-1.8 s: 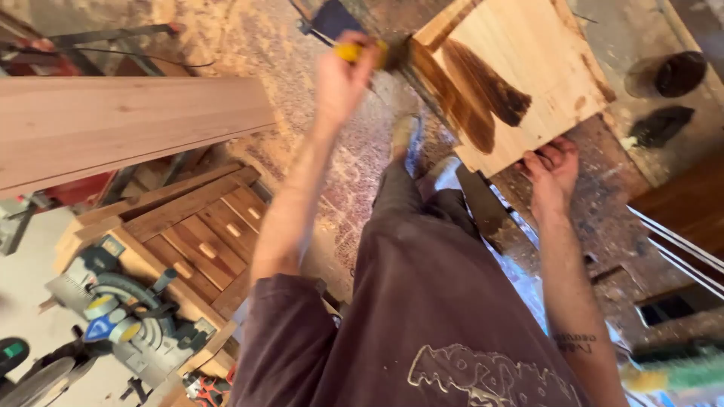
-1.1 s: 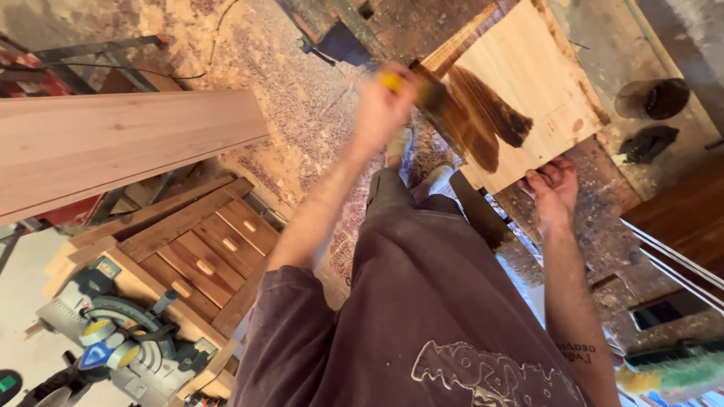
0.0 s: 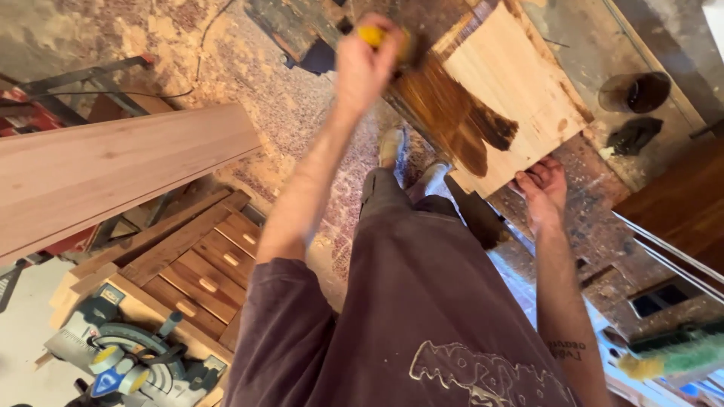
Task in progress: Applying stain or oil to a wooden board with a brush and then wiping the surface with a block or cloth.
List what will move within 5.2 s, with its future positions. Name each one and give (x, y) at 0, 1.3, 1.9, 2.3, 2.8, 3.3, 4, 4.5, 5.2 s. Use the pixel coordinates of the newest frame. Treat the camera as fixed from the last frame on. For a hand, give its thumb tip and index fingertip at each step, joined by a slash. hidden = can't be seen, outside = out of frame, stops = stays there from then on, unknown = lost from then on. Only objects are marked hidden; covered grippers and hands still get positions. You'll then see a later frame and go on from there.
yellow-handled paintbrush: (388, 41) (468, 76) (460, 31) (556, 40) (650, 71) (520, 42) (476, 58) (548, 69) (583, 65)
glass jar of dark stain: (638, 93) (638, 93) (638, 93) (666, 73) (659, 75) (673, 87) (637, 91) stops
left hand: (393, 33)/(399, 35) (464, 64)/(468, 66) (455, 18)/(453, 24) (532, 37)/(537, 39) (667, 63)/(665, 52) (499, 28)/(505, 32) (463, 55)/(469, 55) (531, 64)/(541, 67) (569, 63)/(575, 59)
right hand: (519, 173)/(539, 161) (541, 166)/(545, 160) (611, 133)/(637, 136) (642, 77)/(709, 60) (652, 68)/(715, 48) (654, 89)/outside (616, 93)/(678, 84) (621, 110)/(701, 95) (535, 185)/(545, 173)

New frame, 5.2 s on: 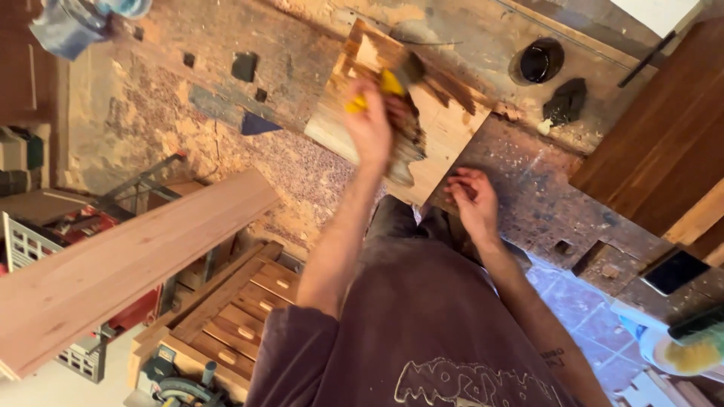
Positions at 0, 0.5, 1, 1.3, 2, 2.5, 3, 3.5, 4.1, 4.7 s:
yellow-handled paintbrush: (388, 85) (406, 190) (396, 216) (383, 229) (360, 228) (328, 188) (368, 190) (391, 159) (408, 124) (368, 109)
left hand: (373, 88)/(380, 82) (394, 190)/(399, 186) (385, 213)/(391, 213) (371, 229)/(378, 230) (351, 225)/(356, 224) (320, 189)/(325, 182) (362, 180)/(370, 186) (388, 148)/(393, 154) (404, 115)/(411, 115) (365, 109)/(366, 102)
right hand: (452, 185)/(459, 171) (496, 190)/(497, 178) (496, 192)/(498, 182) (492, 193)/(495, 182) (489, 196)/(492, 185) (484, 202)/(486, 190) (489, 197)/(490, 187) (488, 191)/(488, 184) (485, 189)/(486, 180) (494, 186)/(496, 179)

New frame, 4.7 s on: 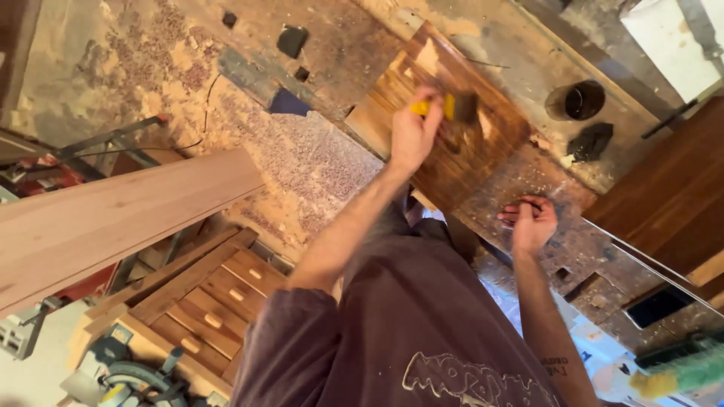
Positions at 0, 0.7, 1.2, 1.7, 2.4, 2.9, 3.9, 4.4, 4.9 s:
yellow-handled paintbrush: (446, 107) (393, 71) (401, 43) (400, 35) (385, 83) (371, 86) (390, 168) (291, 135) (305, 106)
left hand: (444, 106)/(445, 100) (382, 65)/(387, 69) (388, 33)/(396, 35) (388, 32)/(395, 32) (377, 74)/(384, 76) (362, 72)/(369, 74) (391, 175)/(393, 163) (285, 131)/(290, 126) (296, 97)/(304, 96)
right hand: (522, 205)/(526, 199) (522, 203)/(522, 199) (521, 204)/(521, 200) (485, 188)/(510, 163) (479, 186)/(509, 164) (480, 186)/(506, 162) (506, 186)/(506, 170) (498, 196)/(495, 182) (499, 190)/(498, 176)

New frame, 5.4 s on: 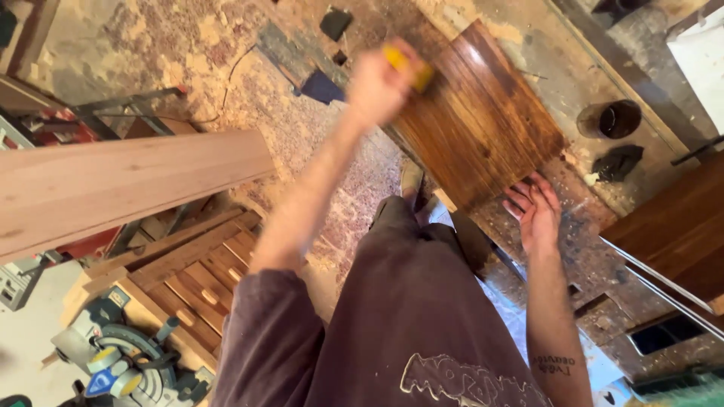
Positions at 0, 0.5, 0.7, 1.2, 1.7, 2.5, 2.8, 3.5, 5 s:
yellow-handled paintbrush: (412, 69) (471, 93) (458, 85) (561, 144) (557, 114) (580, 154) (561, 178) (516, 240) (426, 81)
left hand: (417, 60)/(422, 65) (487, 104)/(488, 102) (468, 86)/(470, 91) (578, 154)/(567, 165) (570, 143)/(562, 132) (595, 186)/(607, 168) (574, 205)/(584, 195) (521, 261)/(535, 253) (431, 93)/(428, 97)
right hand: (532, 188)/(531, 174) (538, 182)/(536, 172) (535, 184)/(533, 172) (535, 192)/(546, 184) (542, 186)/(541, 177) (563, 232)/(561, 221) (554, 242)/(551, 230) (551, 243)/(550, 232) (527, 249)/(528, 239)

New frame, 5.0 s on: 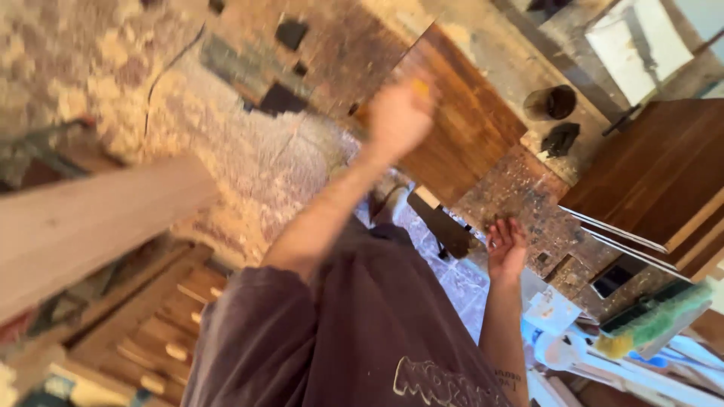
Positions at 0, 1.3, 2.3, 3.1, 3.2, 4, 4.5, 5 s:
yellow-handled paintbrush: (419, 88) (357, 64) (382, 26) (486, 170) (497, 183) (416, 120) (421, 76) (437, 110)
square wooden board: (443, 115) (446, 122) (455, 161) (472, 132) (469, 130) (473, 135) (476, 131) (469, 126)
left hand: (428, 99)/(420, 103) (368, 99)/(371, 82) (379, 68)/(388, 40) (483, 192)/(481, 170) (497, 203)/(497, 185) (414, 121)/(412, 112) (427, 65)/(421, 62) (438, 121)/(440, 108)
right hand: (513, 230)/(511, 220) (483, 195)/(490, 193) (527, 216)/(519, 214) (573, 192)/(555, 190) (571, 195)/(554, 189) (575, 204)/(556, 205) (578, 206)/(561, 202) (569, 193)/(551, 191)

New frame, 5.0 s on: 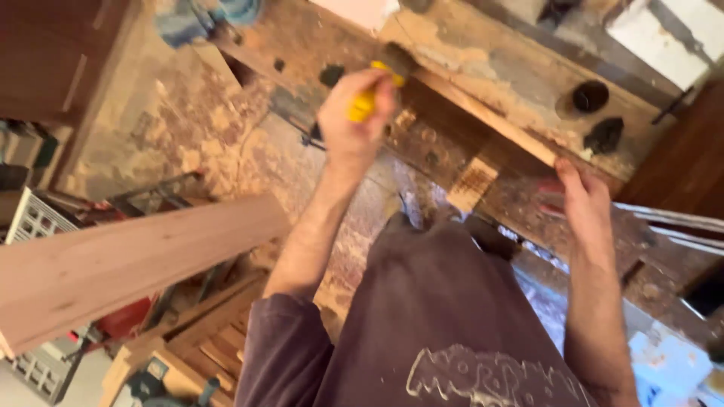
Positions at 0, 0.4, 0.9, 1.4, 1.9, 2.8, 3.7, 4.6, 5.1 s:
yellow-handled paintbrush: (382, 79) (456, 125) (448, 129) (529, 183) (493, 165) (528, 206) (540, 213) (400, 126) (383, 104)
square wooden board: (481, 127) (487, 127) (485, 130) (481, 131) (483, 131) (479, 131) (485, 134) (492, 143) (483, 130)
left hand: (386, 88)/(383, 77) (465, 130)/(457, 125) (457, 135)/(449, 129) (543, 197)/(537, 189) (499, 174)/(497, 167) (544, 227)/(537, 209) (553, 229)/(549, 218) (397, 130)/(396, 121) (375, 109)/(382, 102)
right hand: (561, 161)/(550, 166) (565, 167)/(558, 170) (576, 171)/(564, 181) (575, 185)/(560, 191) (550, 191)/(559, 183) (547, 185)/(561, 179) (552, 184)/(565, 179) (553, 188)/(563, 186) (546, 180)/(552, 179)

